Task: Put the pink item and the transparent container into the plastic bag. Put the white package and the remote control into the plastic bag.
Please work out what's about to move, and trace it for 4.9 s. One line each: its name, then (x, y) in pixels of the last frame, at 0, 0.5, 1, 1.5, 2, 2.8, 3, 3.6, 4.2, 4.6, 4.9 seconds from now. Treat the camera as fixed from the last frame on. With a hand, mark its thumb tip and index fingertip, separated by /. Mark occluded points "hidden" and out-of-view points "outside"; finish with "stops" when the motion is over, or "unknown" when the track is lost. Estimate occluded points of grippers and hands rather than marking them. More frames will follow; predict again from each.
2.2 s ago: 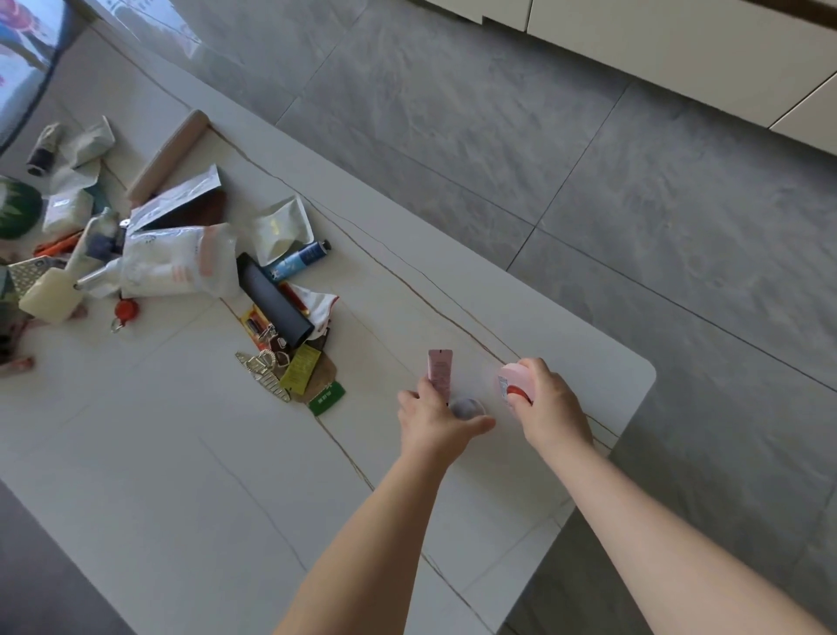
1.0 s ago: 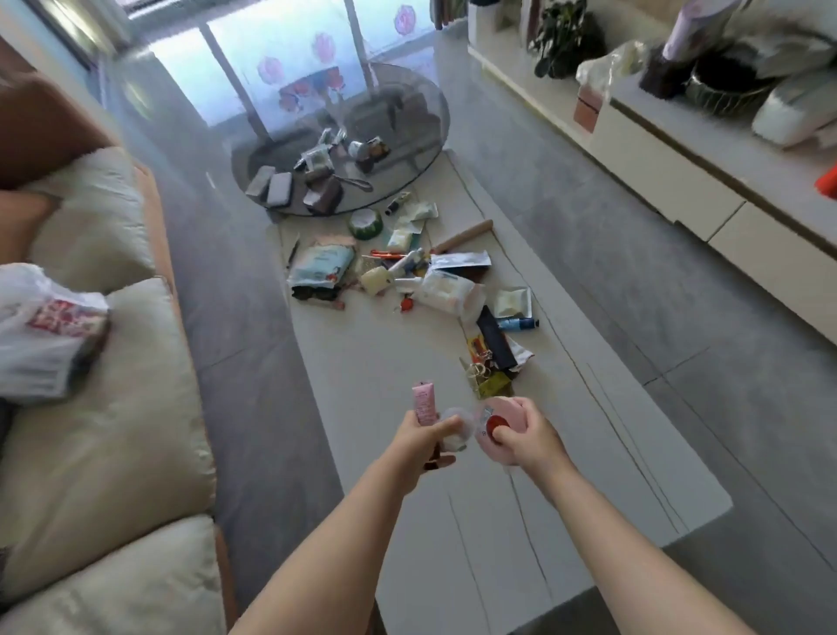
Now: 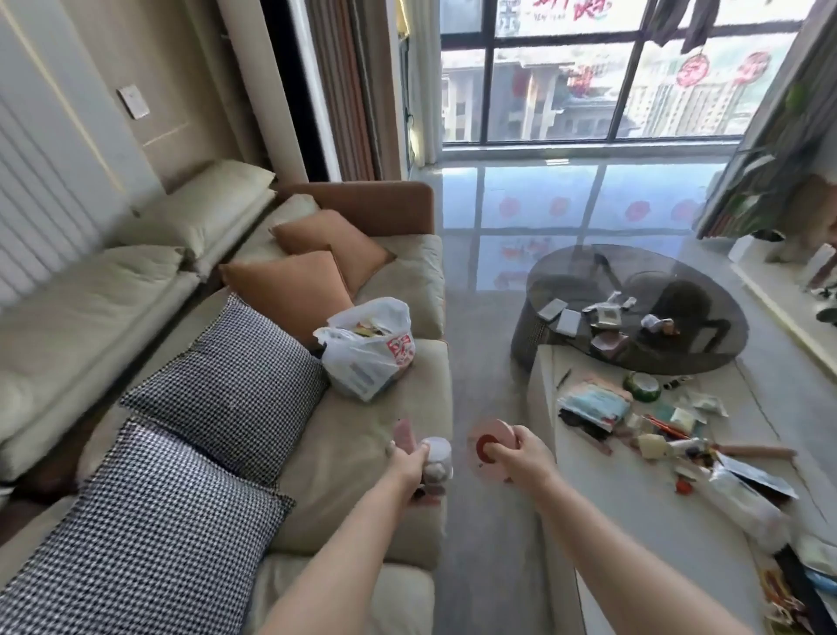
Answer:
pink cosmetic tube: (404, 436) (372, 348) (359, 300) (351, 302) (355, 321) hidden hidden hidden hidden hidden hidden
small transparent container: (435, 460) (399, 364) (378, 308) (367, 308) (370, 327) hidden hidden hidden hidden hidden hidden
round pink case with red center: (493, 448) (441, 342) (414, 300) (385, 306) (378, 324) (395, 323) (395, 323) hidden hidden hidden hidden
left hand: (425, 443)/(405, 445) (392, 350)/(382, 359) (371, 306)/(368, 309) (357, 297)/(348, 309) (366, 318)/(359, 327) (409, 309)/(409, 312) (439, 315)/(438, 319) (555, 360)/(548, 367) (676, 450)/(666, 457) (727, 496)/(721, 503) (751, 514)/(758, 507)
right hand: (485, 446)/(493, 436) (437, 333)/(442, 332) (413, 287)/(414, 285) (386, 285)/(386, 289) (382, 313)/(376, 313) (420, 307)/(423, 307) (451, 309)/(455, 313) (572, 363)/(574, 368) (734, 484)/(735, 489) (774, 551)/(778, 558) (794, 586)/(801, 594)

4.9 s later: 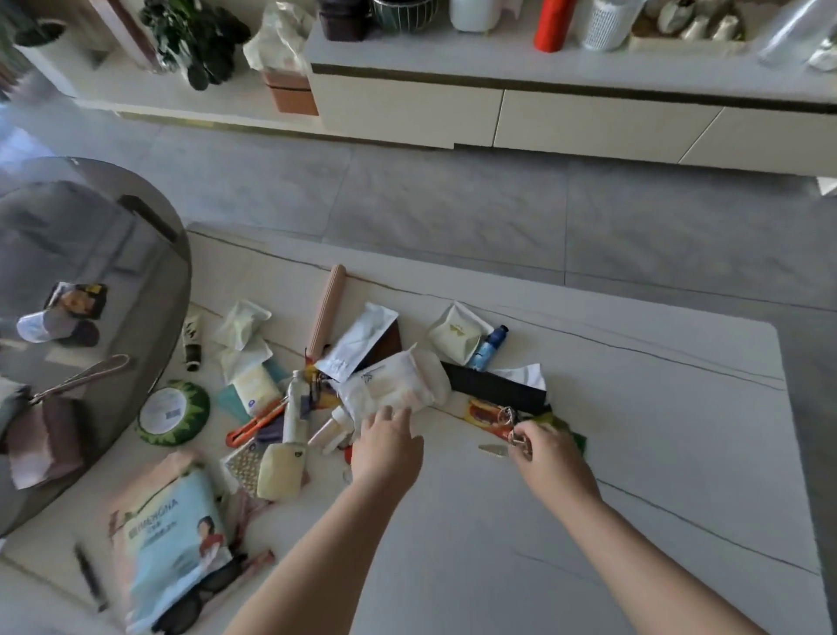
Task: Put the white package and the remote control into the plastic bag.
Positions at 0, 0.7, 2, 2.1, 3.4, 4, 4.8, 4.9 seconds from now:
large white soft package: (396, 385) (418, 376) outside outside hidden outside hidden hidden
black remote control: (494, 388) (485, 379) outside outside hidden outside outside outside
left hand: (418, 428)/(407, 397) (424, 401)/(380, 351) outside unknown
right hand: (512, 438)/(515, 425) (501, 392)/(511, 375) outside outside unknown

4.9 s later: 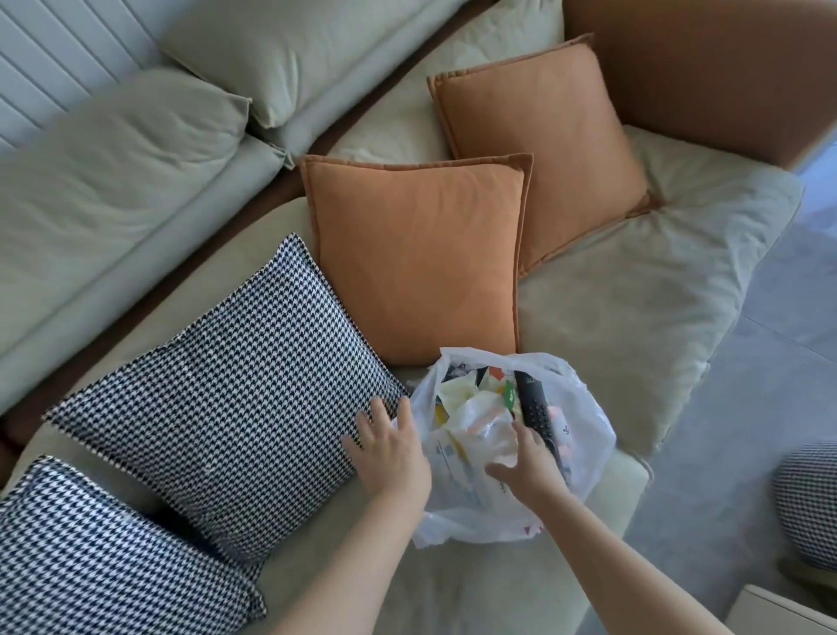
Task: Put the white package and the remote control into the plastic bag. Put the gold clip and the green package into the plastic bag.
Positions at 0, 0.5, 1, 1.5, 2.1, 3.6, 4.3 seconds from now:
white plastic shopping bag: (507, 448) (493, 441) (486, 452) (478, 410) stops
left hand: (415, 447)/(401, 396) (367, 454)/(371, 469) (373, 515)/(387, 517) (615, 627)/(612, 584) outside outside outside
right hand: (485, 463)/(515, 418) (476, 479)/(480, 504) (523, 535)/(514, 535) outside outside outside outside

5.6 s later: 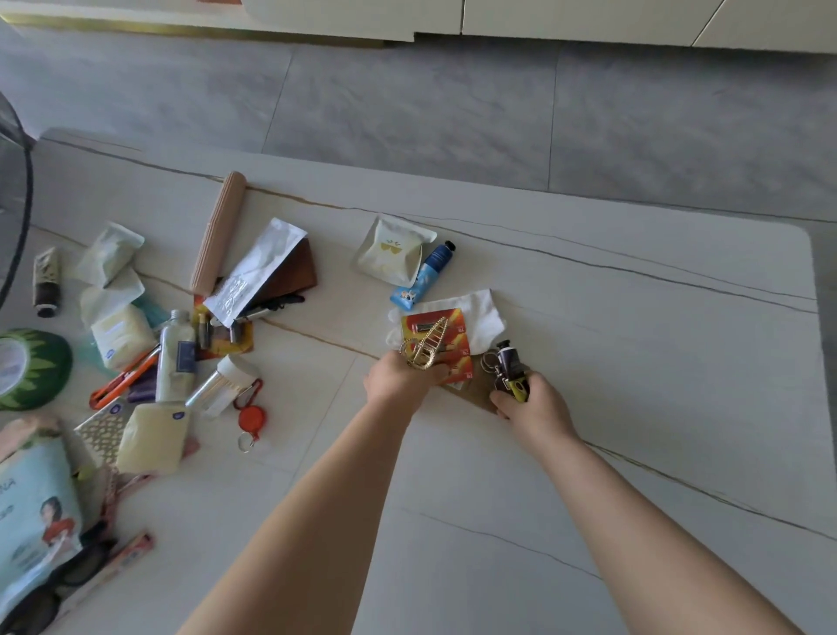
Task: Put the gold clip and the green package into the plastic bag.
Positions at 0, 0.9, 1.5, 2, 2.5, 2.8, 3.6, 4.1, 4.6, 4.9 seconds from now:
gold hair clip: (426, 344) (119, 546) hidden hidden hidden hidden outside outside stops
small olive green package: (513, 372) (312, 482) hidden hidden hidden hidden outside outside outside hidden
red and yellow battery pack: (438, 344) (146, 597) hidden hidden hidden hidden outside outside outside hidden
left hand: (449, 366)/(430, 363) outside/(103, 628) unknown
right hand: (491, 391)/(504, 371) outside/(216, 618) unknown

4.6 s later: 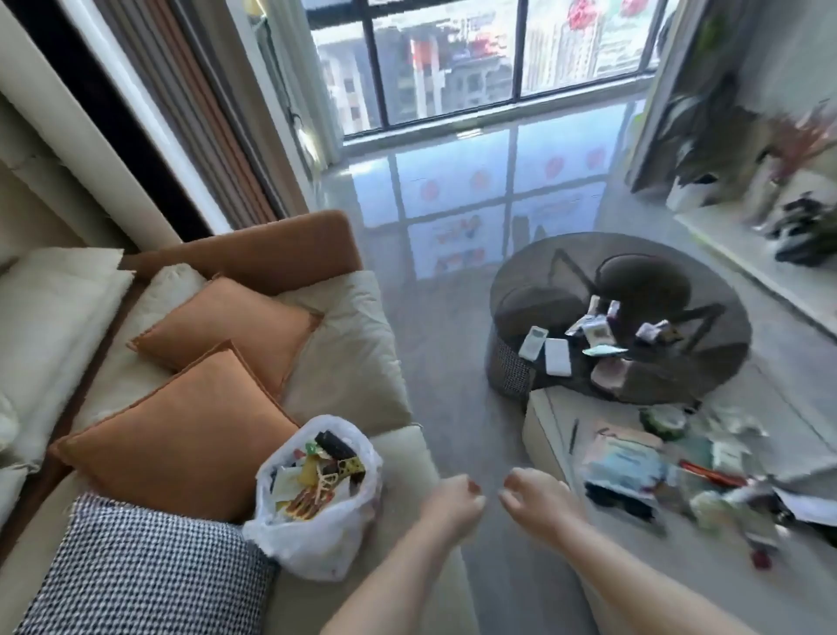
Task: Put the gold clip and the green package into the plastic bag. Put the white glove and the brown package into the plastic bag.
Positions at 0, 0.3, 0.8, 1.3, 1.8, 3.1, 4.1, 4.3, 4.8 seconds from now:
pale sachet with gold logo: outside outside outside outside outside outside outside outside (836, 581)
left hand: (480, 496)/(481, 499) (656, 555)/(645, 558) outside outside outside outside outside outside outside
right hand: (500, 484)/(504, 481) (694, 554)/(690, 552) outside outside outside outside outside outside outside

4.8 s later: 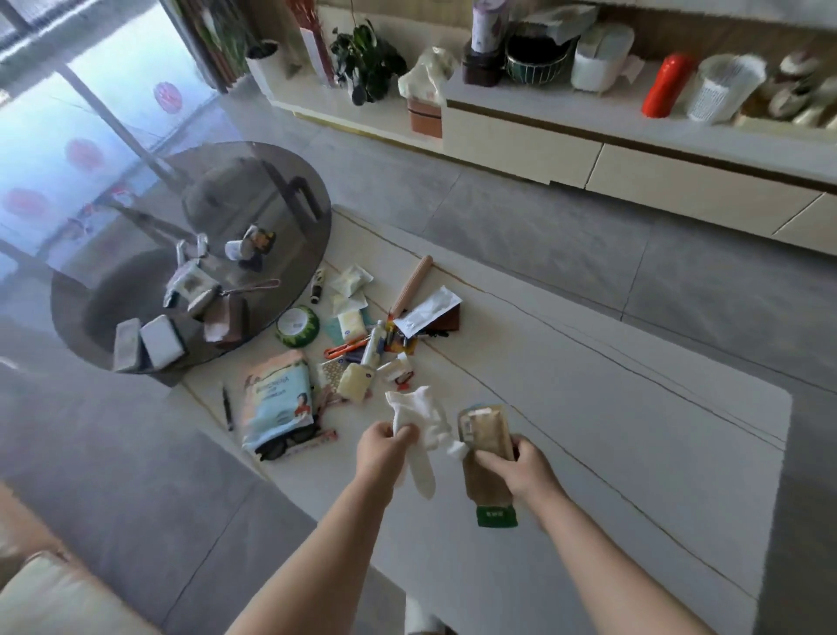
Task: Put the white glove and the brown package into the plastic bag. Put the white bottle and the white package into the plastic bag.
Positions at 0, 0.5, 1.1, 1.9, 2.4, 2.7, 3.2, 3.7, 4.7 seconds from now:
white glove: (421, 426) outside outside outside outside outside outside hidden hidden
brown package with green tab: (487, 458) (244, 540) outside outside outside outside outside hidden hidden
blue tube with dark cap: (427, 427) (172, 487) outside outside outside outside outside outside hidden
pale sachet with gold logo: (379, 406) (86, 548) hidden hidden hidden hidden hidden hidden hidden
left hand: (411, 430)/(412, 436) (96, 633)/(105, 590) outside outside outside outside outside outside (314, 348)/(322, 359)
right hand: (474, 451)/(487, 446) (211, 537)/(198, 527) outside outside outside outside outside outside (399, 333)/(404, 339)

